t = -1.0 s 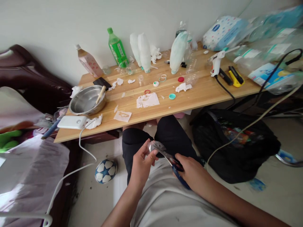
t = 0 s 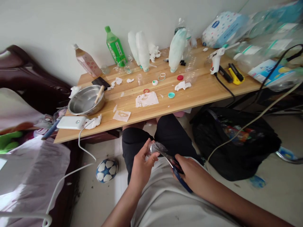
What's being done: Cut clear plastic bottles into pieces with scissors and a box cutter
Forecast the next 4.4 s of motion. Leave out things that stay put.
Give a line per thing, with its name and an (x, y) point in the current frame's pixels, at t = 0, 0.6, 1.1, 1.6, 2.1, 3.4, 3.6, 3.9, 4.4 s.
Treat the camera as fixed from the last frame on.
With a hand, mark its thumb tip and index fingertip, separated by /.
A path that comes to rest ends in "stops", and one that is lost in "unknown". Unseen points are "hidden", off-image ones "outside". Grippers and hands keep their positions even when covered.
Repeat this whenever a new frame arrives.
left hand: (158, 151)/(150, 138) (154, 149)/(150, 139) (154, 149)/(151, 140) (156, 151)/(152, 141) (157, 152)/(154, 142) (158, 155)/(152, 141) (157, 155)/(152, 142) (158, 156)/(154, 142) (160, 157)/(155, 142)

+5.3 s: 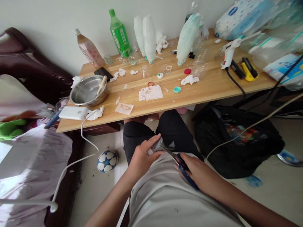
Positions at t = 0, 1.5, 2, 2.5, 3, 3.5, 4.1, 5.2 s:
left hand: (163, 152)/(160, 135) (160, 146)/(156, 138) (163, 148)/(157, 135) (166, 151)/(159, 136) (166, 153)/(160, 137) (165, 154)/(158, 137) (164, 155)/(159, 137) (163, 156)/(161, 137)

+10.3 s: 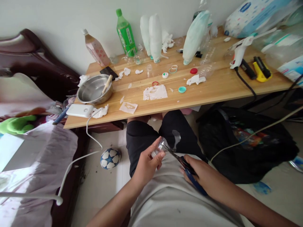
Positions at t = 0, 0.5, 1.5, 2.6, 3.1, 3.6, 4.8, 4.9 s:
left hand: (165, 152)/(161, 137) (164, 154)/(160, 139) (161, 156)/(159, 137) (159, 156)/(158, 138) (162, 155)/(159, 138) (163, 155)/(160, 139) (163, 148)/(160, 141) (164, 148)/(160, 141)
right hand: (182, 170)/(184, 171) (182, 171)/(184, 172) (178, 171)/(181, 170) (176, 170)/(181, 172) (174, 169)/(178, 169) unknown

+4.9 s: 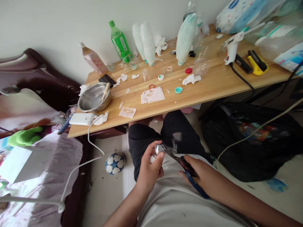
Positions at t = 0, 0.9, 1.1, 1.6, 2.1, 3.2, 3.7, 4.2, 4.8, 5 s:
blue-handled scissors: (183, 165) (184, 166) (183, 166) (184, 165) (186, 165) (188, 165) (189, 164) (189, 166) stops
clear plastic bottle top with white cap: (159, 151) (160, 152) (160, 152) (162, 153) (162, 153) (164, 156) (164, 152) (166, 153) stops
left hand: (164, 151)/(160, 143) (166, 152)/(162, 145) (167, 152)/(162, 145) (169, 156)/(163, 143) (168, 159)/(160, 141) (173, 163)/(162, 142) (166, 156)/(165, 144) (167, 159)/(165, 144) (168, 161)/(166, 145) (169, 161)/(166, 144)
right hand: (180, 172)/(185, 171) (179, 172)/(185, 173) (179, 173)/(184, 172) (180, 173)/(185, 171) (183, 173)/(189, 173) (187, 167)/(190, 167) (188, 169)/(191, 168) (188, 170)/(192, 169) (193, 172)/(194, 170) (190, 173)/(192, 171)

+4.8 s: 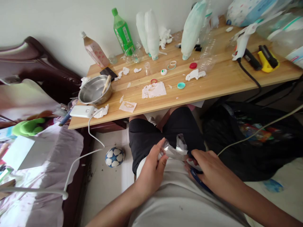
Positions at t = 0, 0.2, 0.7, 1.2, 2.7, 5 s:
blue-handled scissors: (188, 163) (187, 162) (185, 161) (183, 163) (210, 130) (236, 88)
clear plastic bottle top with white cap: (165, 149) (165, 149) (164, 148) (162, 146) (130, 102) (131, 130)
left hand: (165, 156)/(165, 140) (166, 156)/(165, 139) (165, 155)/(162, 139) (164, 152)/(160, 136) (133, 102)/(128, 88) unknown
right hand: (190, 168)/(191, 166) (187, 168)/(189, 166) (184, 168)/(188, 169) (182, 167)/(186, 168) (199, 128)/(203, 128) unknown

